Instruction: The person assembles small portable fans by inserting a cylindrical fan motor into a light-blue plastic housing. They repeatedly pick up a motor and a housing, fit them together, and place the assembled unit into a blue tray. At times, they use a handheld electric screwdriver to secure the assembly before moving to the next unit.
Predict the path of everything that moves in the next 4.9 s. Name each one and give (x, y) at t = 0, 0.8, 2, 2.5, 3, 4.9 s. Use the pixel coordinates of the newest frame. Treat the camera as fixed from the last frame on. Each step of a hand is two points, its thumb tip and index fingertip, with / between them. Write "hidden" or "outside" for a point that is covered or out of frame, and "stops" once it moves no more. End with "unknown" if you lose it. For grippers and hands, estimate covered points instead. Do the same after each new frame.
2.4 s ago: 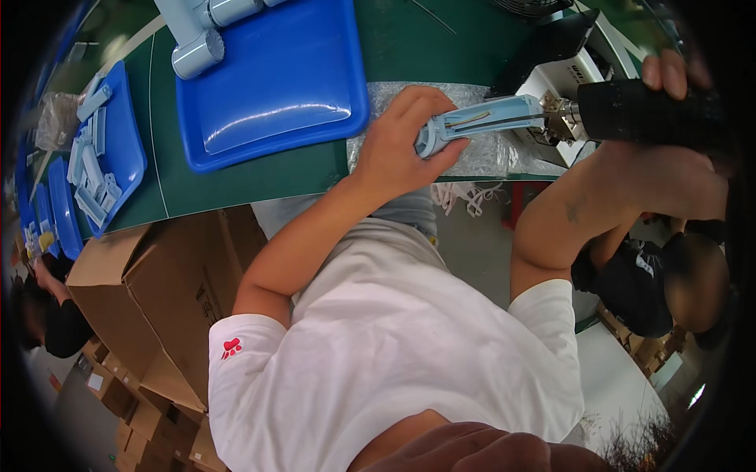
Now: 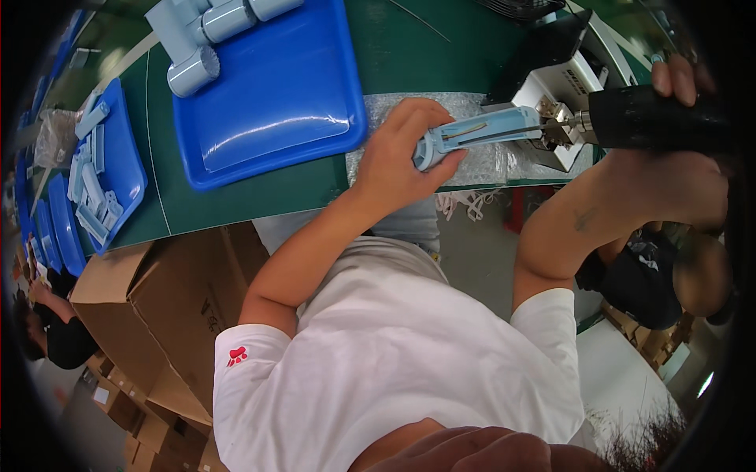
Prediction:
light-blue handheld fan: (470, 133) (470, 145) (452, 126) (458, 130) stops
black electric screwdriver: (656, 119) (647, 144) (686, 138) (692, 157) (689, 166) (687, 145)

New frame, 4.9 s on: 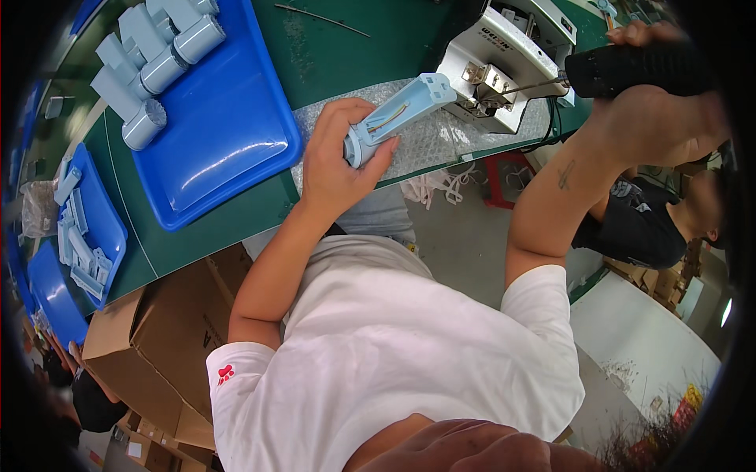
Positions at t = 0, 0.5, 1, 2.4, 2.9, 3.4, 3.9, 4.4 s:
black electric screwdriver: (635, 70) (636, 68) (639, 69) hidden hidden hidden (609, 76) (585, 66)

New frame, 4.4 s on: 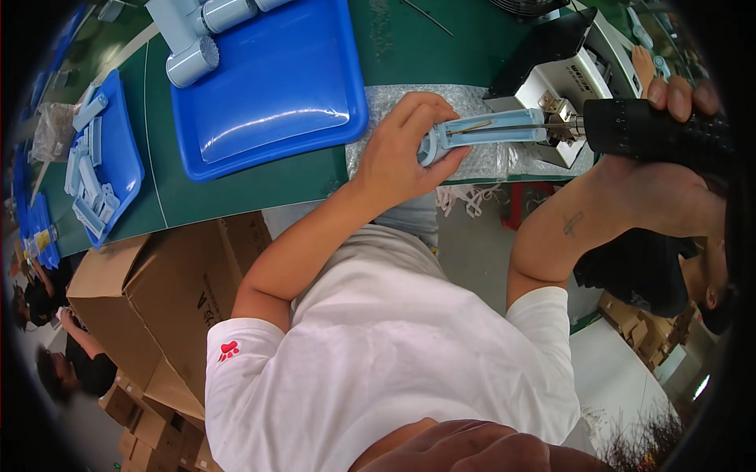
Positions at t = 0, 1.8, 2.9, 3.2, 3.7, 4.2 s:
light-blue handheld fan: (474, 131) (464, 117) outside outside stops
black electric screwdriver: (653, 131) (673, 195) hidden hidden hidden hidden
light-blue handheld fan: hidden hidden outside outside (620, 5) (653, 32)
left hand: (462, 150)/(454, 120) (456, 140)/(442, 112) outside outside outside outside

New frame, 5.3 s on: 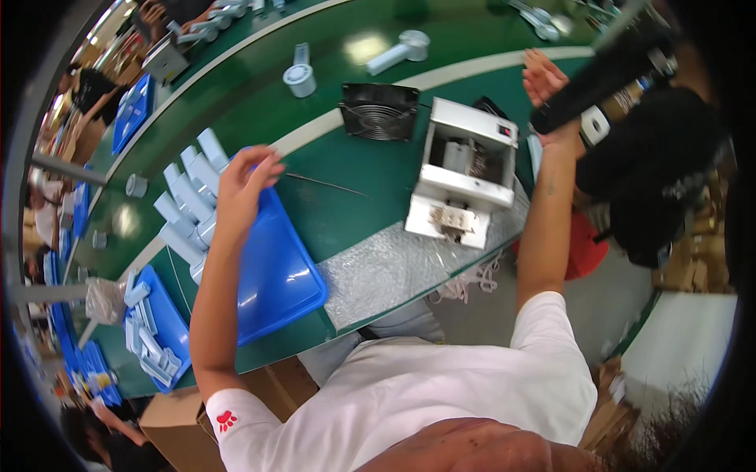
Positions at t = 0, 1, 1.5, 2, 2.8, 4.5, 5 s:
black electric screwdriver: (597, 80) (597, 80) (597, 80) (597, 80) hidden hidden (520, 193)
light-blue handheld fan: (188, 254) (188, 254) (188, 254) (188, 254) (188, 254) (384, 256) (391, 257)
light-blue fan handle housing: (535, 156) (535, 156) (546, 158) (367, 309) (239, 326) (178, 331) (178, 331)
left hand: (268, 160)/(271, 151) (248, 292)/(242, 284) (271, 311)/(269, 306) (373, 321)/(350, 295) (252, 332)/(229, 326) (398, 272)/(374, 242) (403, 268)/(388, 251)
right hand: (556, 74)/(540, 61) (522, 189)/(524, 178) (538, 171)/(561, 151) (370, 315)/(363, 325) (334, 306)/(318, 290) unknown

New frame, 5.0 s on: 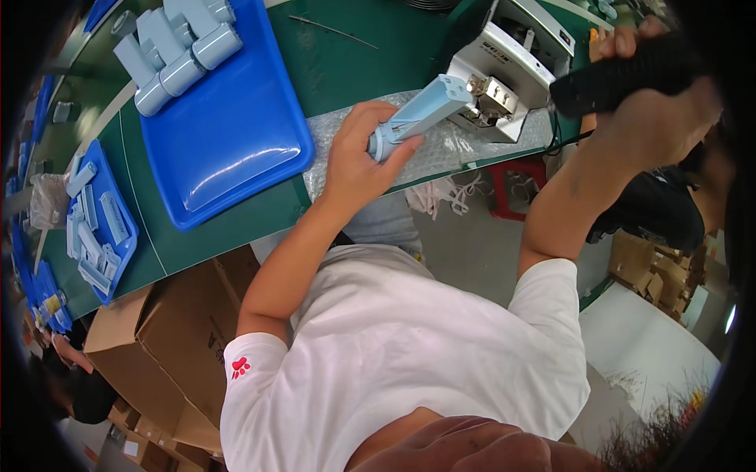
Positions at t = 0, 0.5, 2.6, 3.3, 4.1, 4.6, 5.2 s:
black electric screwdriver: (624, 77) (598, 72) hidden (604, 102) (611, 106) (637, 68) (640, 71)
light-blue handheld fan: (413, 118) (427, 129) (427, 132) (432, 139) (436, 138) (420, 126) (425, 130)

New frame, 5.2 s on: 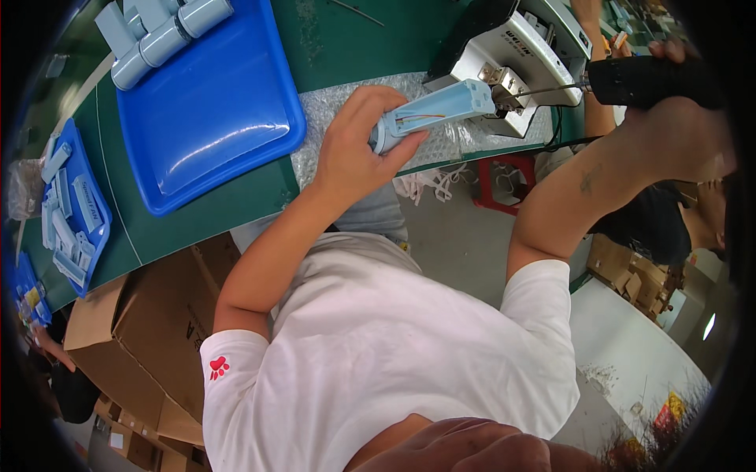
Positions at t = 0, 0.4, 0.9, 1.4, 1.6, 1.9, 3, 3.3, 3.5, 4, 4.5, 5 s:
black electric screwdriver: (652, 83) (656, 117) (654, 102) (656, 130) (634, 105) (622, 102) (697, 169) (674, 115) (674, 101) hidden hidden hidden
light-blue handheld fan: (428, 114) (430, 114) (429, 115) (433, 119) (436, 124) (437, 124) outside outside outside stops
cylindrical fan motor head: hidden hidden hidden hidden hidden hidden outside outside outside hidden (117, 166) (134, 247)
left hand: (415, 133)/(407, 107) (418, 135)/(409, 106) (416, 135)/(406, 108) (422, 138)/(410, 110) (426, 139)/(412, 113) (426, 140)/(411, 113) outside outside outside unknown

